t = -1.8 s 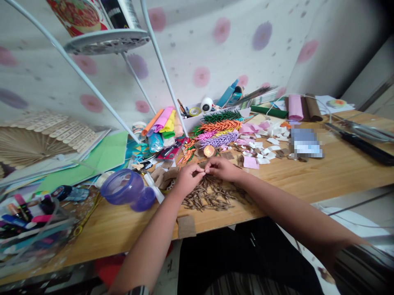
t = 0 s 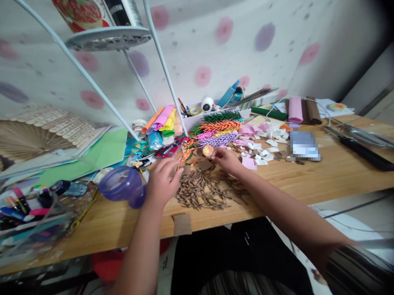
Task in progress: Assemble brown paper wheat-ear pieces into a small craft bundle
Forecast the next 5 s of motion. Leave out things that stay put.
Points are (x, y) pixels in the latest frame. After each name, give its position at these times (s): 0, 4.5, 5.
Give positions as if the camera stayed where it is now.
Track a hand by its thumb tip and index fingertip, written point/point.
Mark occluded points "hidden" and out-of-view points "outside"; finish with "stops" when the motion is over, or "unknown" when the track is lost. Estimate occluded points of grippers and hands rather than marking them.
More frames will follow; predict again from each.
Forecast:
left hand: (182, 171)/(182, 164) (199, 156)/(204, 158) (204, 158)/(205, 157)
right hand: (213, 159)/(213, 159) (210, 174)/(205, 161) (224, 154)/(221, 155)

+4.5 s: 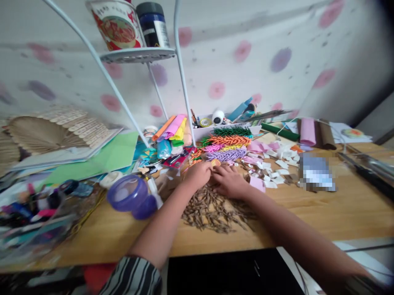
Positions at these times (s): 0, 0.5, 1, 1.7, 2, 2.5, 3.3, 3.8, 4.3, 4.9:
left hand: (205, 170)/(210, 173) (211, 173)/(211, 172) (198, 167)/(201, 164) (197, 170)/(202, 169) (203, 173)/(203, 173) (201, 175)/(206, 177) (209, 177)/(212, 174) (217, 177)/(215, 184) (216, 182)/(216, 182) (219, 187)/(219, 182)
right hand: (214, 190)/(210, 176) (231, 170)/(227, 171) (237, 165)/(228, 164) (233, 169)/(230, 168) (234, 165)/(232, 164) (236, 167)/(232, 166) (218, 186)/(221, 183) (217, 182)/(219, 180) (219, 178)/(221, 175) (216, 182)/(214, 171)

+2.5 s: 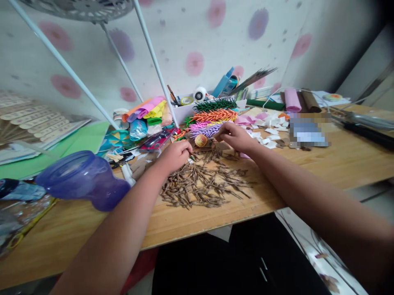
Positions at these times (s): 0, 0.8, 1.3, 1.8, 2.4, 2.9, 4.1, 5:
brown crepe paper square: hidden (197, 152) (201, 154) (205, 148) (202, 151) (203, 147) (202, 149) (204, 146)
left hand: (186, 152)/(192, 154) (195, 151)/(198, 148) (202, 147)/(202, 157) (203, 156)/(204, 157) (207, 160)/(208, 156) (201, 152)/(205, 149) (196, 145)/(194, 143) (207, 156)/(209, 140)
right hand: (225, 137)/(219, 136) (205, 157)/(208, 154) (204, 154)/(206, 152) (206, 151)/(208, 147) (203, 155)/(200, 143) (206, 151)/(211, 147) (208, 148)/(204, 140) (207, 141)/(212, 140)

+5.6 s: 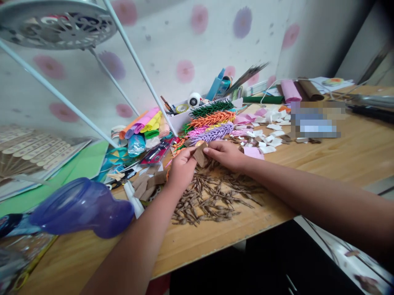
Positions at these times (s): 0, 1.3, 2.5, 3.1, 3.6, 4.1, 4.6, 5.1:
left hand: (200, 154)/(202, 144) (197, 155)/(198, 151) (199, 157)/(200, 157) (195, 156)/(201, 152) (198, 158)/(204, 154) (198, 158)/(203, 155) (197, 157)/(202, 154) (192, 154)/(191, 156)
right hand: (205, 151)/(212, 158) (207, 152)/(207, 152) (206, 155)/(209, 155) (206, 156)/(208, 154) (205, 158)/(207, 156) (205, 160)/(206, 159) (203, 160)/(206, 159) (210, 152)/(211, 155)

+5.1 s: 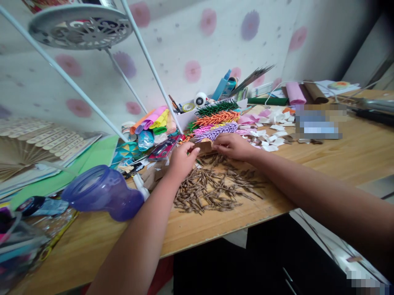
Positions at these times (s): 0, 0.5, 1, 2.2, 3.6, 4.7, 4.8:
brown crepe paper square: (204, 147) (201, 148) (192, 141) (192, 141) (199, 155) hidden hidden
left hand: (198, 150)/(197, 151) (200, 151)/(198, 153) (190, 146)/(186, 153) (190, 143)/(181, 157) (196, 149)/(201, 146) (197, 147)/(200, 153) (198, 146)/(201, 154)
right hand: (215, 148)/(215, 151) (208, 150)/(208, 151) (218, 140)/(215, 132) (261, 147)/(254, 145) (240, 131)/(229, 130) (202, 147)/(203, 147) (201, 148)/(203, 148)

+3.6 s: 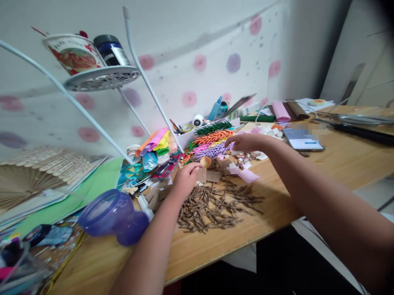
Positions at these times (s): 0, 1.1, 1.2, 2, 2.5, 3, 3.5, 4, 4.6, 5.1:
brown crepe paper square: (201, 174) hidden hidden hidden hidden hidden hidden hidden (201, 166) (198, 167)
left hand: (197, 168)/(202, 165) (198, 166)/(201, 171) (199, 166)/(202, 172) (201, 170)/(200, 170) (203, 171)/(199, 175) (199, 165)/(202, 168) (196, 165)/(197, 169) (194, 163)/(195, 166) (203, 170)/(201, 165) (199, 169)/(198, 165)
right hand: (236, 150)/(226, 149) (202, 167)/(204, 167) (202, 168)/(204, 168) (207, 169)/(205, 164) (205, 167)/(202, 167) (208, 168)/(204, 167) (207, 170)/(206, 170) (210, 170)/(204, 158) (206, 165)/(204, 166) (210, 161)/(207, 163)

